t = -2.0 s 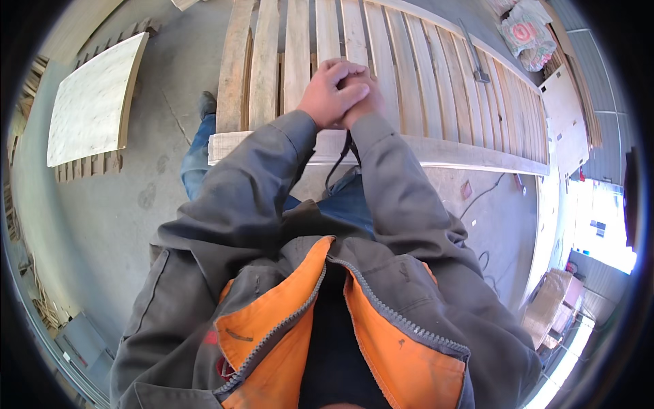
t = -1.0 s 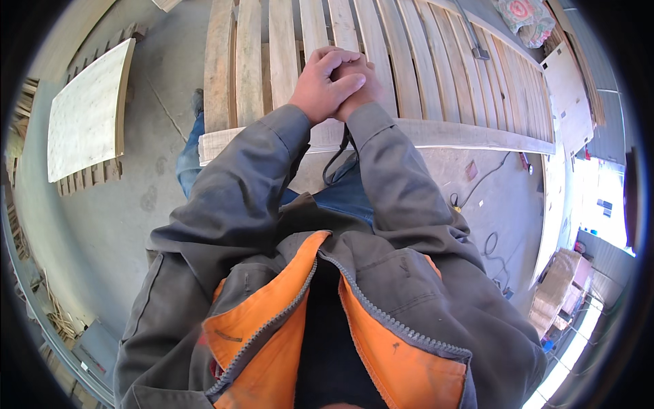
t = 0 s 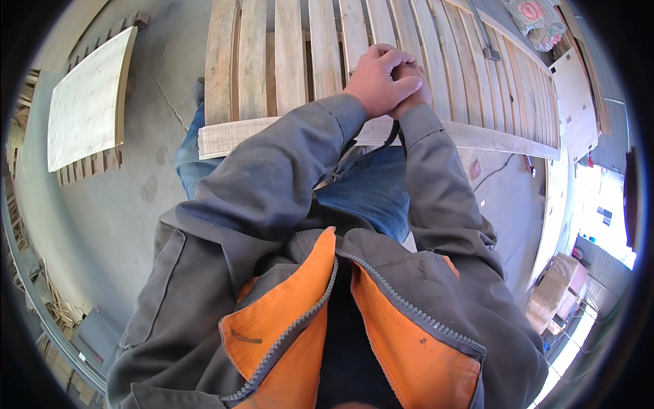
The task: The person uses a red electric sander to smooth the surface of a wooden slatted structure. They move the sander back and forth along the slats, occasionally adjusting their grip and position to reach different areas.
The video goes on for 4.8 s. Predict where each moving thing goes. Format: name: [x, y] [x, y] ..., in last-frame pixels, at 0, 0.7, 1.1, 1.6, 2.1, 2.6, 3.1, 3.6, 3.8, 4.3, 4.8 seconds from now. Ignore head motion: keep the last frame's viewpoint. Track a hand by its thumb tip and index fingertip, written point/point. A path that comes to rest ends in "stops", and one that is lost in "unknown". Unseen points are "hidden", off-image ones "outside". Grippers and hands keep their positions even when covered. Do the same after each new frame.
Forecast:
red electric sander: [386, 87] [370, 85] [403, 91] [409, 90] [405, 89] [379, 76] [280, 91] [291, 85] [285, 82] [278, 52] [280, 23]
left hand: [415, 83]/[410, 60] [397, 79]/[392, 56] [430, 87]/[425, 65] [436, 88]/[430, 66] [435, 91]/[429, 68] [416, 49]/[418, 46] [297, 60]/[302, 47] [319, 70]/[310, 52] [307, 66]/[302, 51] [294, 29]/[292, 19] outside
right hand: [375, 86]/[377, 63] [360, 84]/[361, 67] [392, 89]/[392, 70] [400, 91]/[399, 74] [394, 90]/[395, 74] [368, 69]/[375, 52] [267, 82]/[274, 67] [280, 80]/[288, 62] [274, 85]/[278, 67] [273, 60]/[272, 41] [273, 18]/outside

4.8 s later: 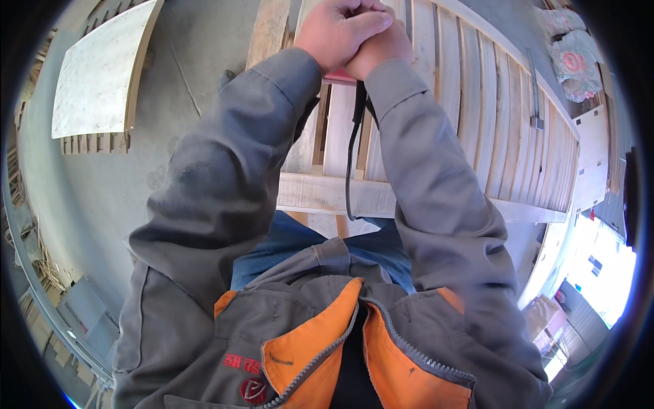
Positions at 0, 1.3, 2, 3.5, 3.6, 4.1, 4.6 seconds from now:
red electric sander: [347, 56] [355, 53] [346, 123] [351, 65] [353, 56] [361, 15] outside
left hand: [384, 19]/[378, 9] [392, 17]/[388, 12] [378, 100]/[376, 80] [381, 51]/[373, 29] [382, 37]/[375, 22] outside outside
right hand: [338, 44]/[347, 17] [349, 37]/[356, 14] [338, 112]/[345, 82] [338, 76]/[346, 46] [337, 62]/[348, 30] [353, 7]/outside outside

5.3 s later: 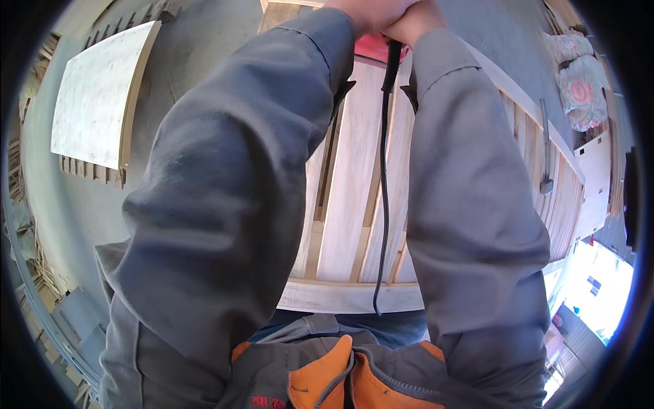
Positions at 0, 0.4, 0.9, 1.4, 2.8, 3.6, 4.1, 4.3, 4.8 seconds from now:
red electric sander: [378, 37] [384, 56] [379, 113] [364, 199] [369, 141] [370, 57] [355, 39] [389, 72] [367, 147]
left hand: outside [431, 17]/[415, 9] [429, 91]/[413, 67] [396, 205]/[389, 169] [410, 117]/[396, 90] [418, 5]/[405, 2] outside [431, 35]/[434, 20] [413, 127]/[402, 101]
right hand: [365, 13]/outside [374, 36]/[376, 11] [366, 94]/[373, 66] [347, 185]/[357, 157] [357, 121]/[368, 93] [364, 30]/[370, 9] [340, 24]/outside [378, 49]/[383, 24] [360, 128]/[375, 96]

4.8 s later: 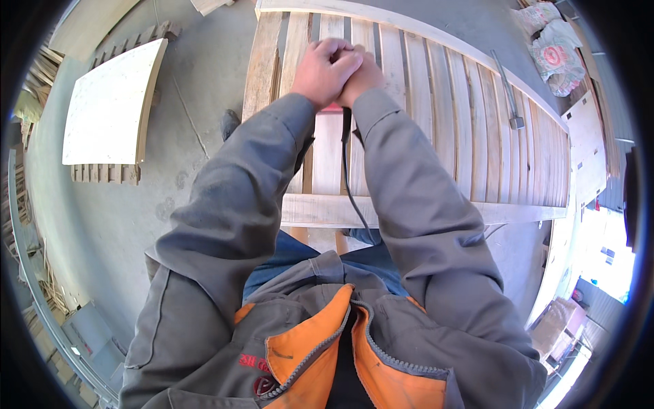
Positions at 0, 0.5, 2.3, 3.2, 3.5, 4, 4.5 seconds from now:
red electric sander: [335, 86] [333, 154] [380, 68] [378, 40] [397, 77] [406, 128] [405, 172]
left hand: [355, 58]/[350, 50] [352, 140]/[345, 119] [403, 40]/[395, 34] [400, 7]/[392, 6] [420, 51]/[410, 44] [431, 115]/[424, 100] [428, 165]/[423, 144]
right hand: [329, 76]/[337, 56] [323, 146]/[329, 128] [374, 61]/[377, 42] [372, 30]/[374, 13] [392, 69]/[393, 49] [400, 120]/[403, 104] [400, 160]/[405, 148]

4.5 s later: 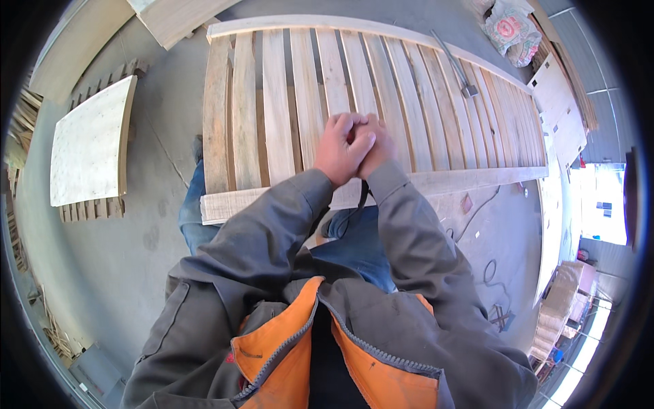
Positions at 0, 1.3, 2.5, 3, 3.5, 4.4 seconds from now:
red electric sander: [354, 151] [333, 50] [357, 114] [363, 123] [340, 64] [354, 128]
left hand: [370, 137]/[364, 121] [345, 24]/[344, 16] [372, 101]/[366, 89] [379, 108]/[371, 93] [349, 31]/[344, 29] [373, 107]/[365, 97]
right hand: [348, 143]/[351, 131] [327, 35]/[328, 21] [353, 111]/[355, 101] [357, 117]/[357, 107] [332, 51]/[335, 42] [347, 115]/[350, 109]

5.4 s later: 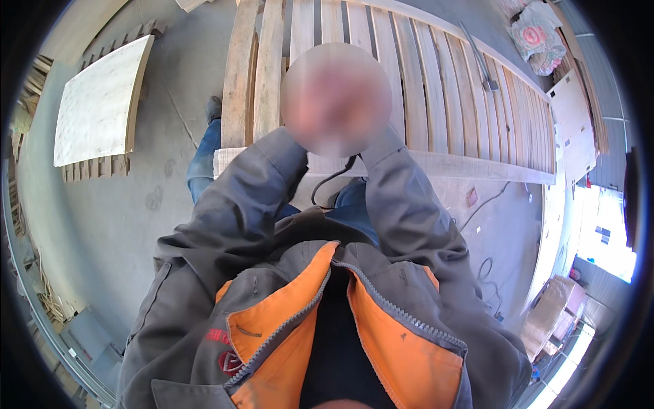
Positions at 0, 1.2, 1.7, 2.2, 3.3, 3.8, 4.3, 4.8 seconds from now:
red electric sander: [335, 110] [321, 116] [328, 102] [323, 60] [315, 75] [318, 114] [316, 111] [316, 54]
left hand: [342, 90]/[342, 76] [332, 107]/[309, 89] [327, 89]/[319, 74] [322, 45]/[312, 36] [308, 61]/[303, 53] [308, 105]/[301, 95] [306, 103]/[300, 92] [306, 40]/[301, 33]
right hand: [325, 101]/[330, 84] [332, 111]/[332, 86] [400, 193]/[404, 181] [394, 199]/[397, 189] [395, 194]/[398, 186] [394, 191]/[397, 183] [392, 191]/[396, 184] [392, 194]/[396, 189]

